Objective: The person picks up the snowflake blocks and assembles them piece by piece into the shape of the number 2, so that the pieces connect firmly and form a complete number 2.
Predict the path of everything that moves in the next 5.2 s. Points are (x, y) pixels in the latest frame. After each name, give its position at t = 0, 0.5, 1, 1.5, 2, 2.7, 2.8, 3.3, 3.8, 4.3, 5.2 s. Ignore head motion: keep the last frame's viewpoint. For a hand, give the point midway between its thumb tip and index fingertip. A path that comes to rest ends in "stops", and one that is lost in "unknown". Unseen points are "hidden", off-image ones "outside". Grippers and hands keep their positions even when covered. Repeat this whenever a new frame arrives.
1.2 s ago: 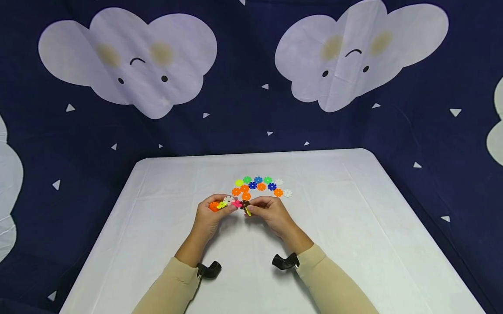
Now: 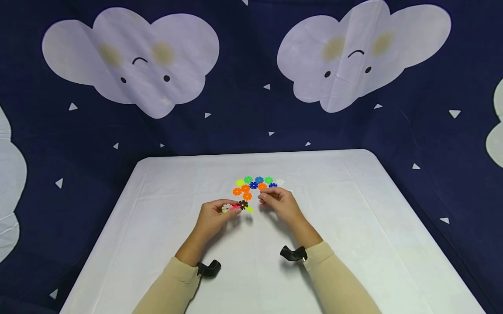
left hand: (240, 208) (237, 205) (236, 203) (235, 202) (232, 199) (234, 201) stops
right hand: (261, 195) (250, 202) (246, 208) (249, 207) (253, 199) (252, 201) (252, 201) (250, 203) stops

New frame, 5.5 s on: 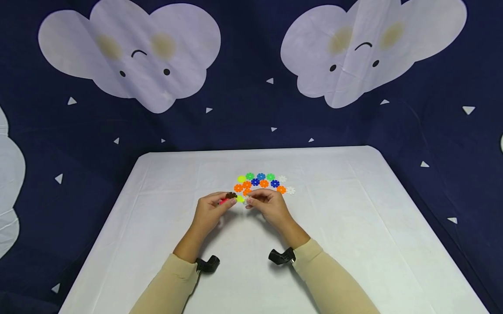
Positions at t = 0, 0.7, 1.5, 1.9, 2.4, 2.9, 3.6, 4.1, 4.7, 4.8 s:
right hand: (248, 199) (248, 199) (247, 201) (245, 203) (244, 204) (244, 206) stops

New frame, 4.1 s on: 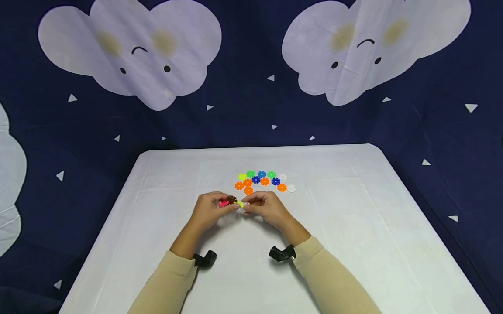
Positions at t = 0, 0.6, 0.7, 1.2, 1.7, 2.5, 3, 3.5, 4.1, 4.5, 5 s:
multicolored snowflake block chain: (225, 203) (224, 202) (224, 202) (222, 205) (219, 210) stops
white snowflake block: (245, 206) (243, 206) (243, 206) (241, 201) (241, 201) stops
white snowflake block: (291, 188) (291, 188) (291, 188) (291, 188) (291, 188) (254, 196) (249, 200) (248, 199) (248, 199) stops
right hand: (244, 206) (243, 206) (243, 206) (255, 192) (289, 185) (255, 194) (249, 198) stops

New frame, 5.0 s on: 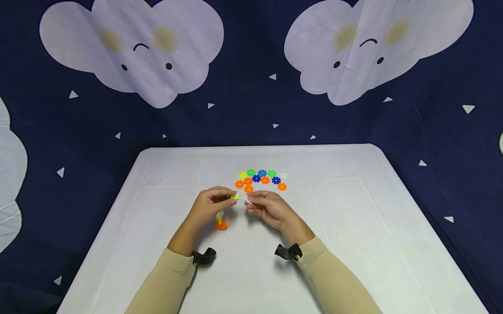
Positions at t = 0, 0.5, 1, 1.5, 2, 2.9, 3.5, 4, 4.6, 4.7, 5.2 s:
right hand: (249, 198) (249, 198) (248, 199) (249, 197) (248, 198) (246, 201) (245, 200) (244, 201) (245, 201) (247, 199) (278, 183)

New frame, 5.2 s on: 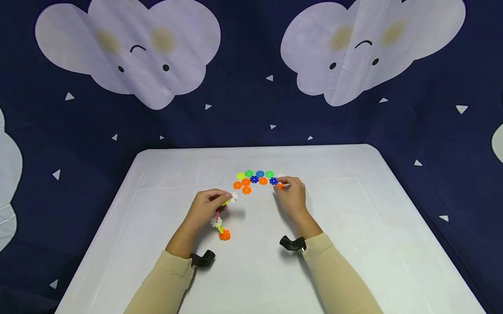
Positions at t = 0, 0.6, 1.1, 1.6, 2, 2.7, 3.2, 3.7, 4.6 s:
orange snowflake block: (280, 186) (278, 190) (255, 196) (250, 197) (248, 198) (243, 202) stops
right hand: (276, 184) (275, 190) (256, 193) (252, 194) (250, 195) (244, 198) (242, 199) (249, 194) (273, 189)

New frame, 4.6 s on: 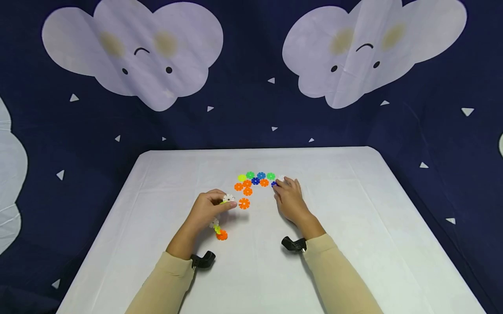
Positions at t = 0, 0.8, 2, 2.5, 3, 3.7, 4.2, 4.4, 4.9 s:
white snowflake block: (229, 199) (228, 199) (226, 194) (226, 196) (226, 197) (226, 196) (224, 193) (224, 194) (220, 191)
white snowflake block: (236, 201) (235, 201) (233, 197) (233, 199) (233, 200) (234, 198) (232, 195) (231, 195) (227, 192)
orange snowflake block: (244, 203) (244, 203) (242, 199) (241, 200) (242, 200) (243, 199) (240, 197) (239, 197) (236, 194)
dark blue snowflake block: (274, 184) (265, 196) (250, 200) (251, 202) (251, 203) (251, 201) (249, 200) (248, 199) (245, 194)
left hand: (235, 204) (235, 204) (232, 200) (232, 202) (232, 203) (234, 201) (231, 199) (230, 199) (227, 196)
right hand: (274, 191) (265, 195) (252, 198) (252, 200) (250, 201) (251, 198) (250, 197) (251, 196) (260, 193)

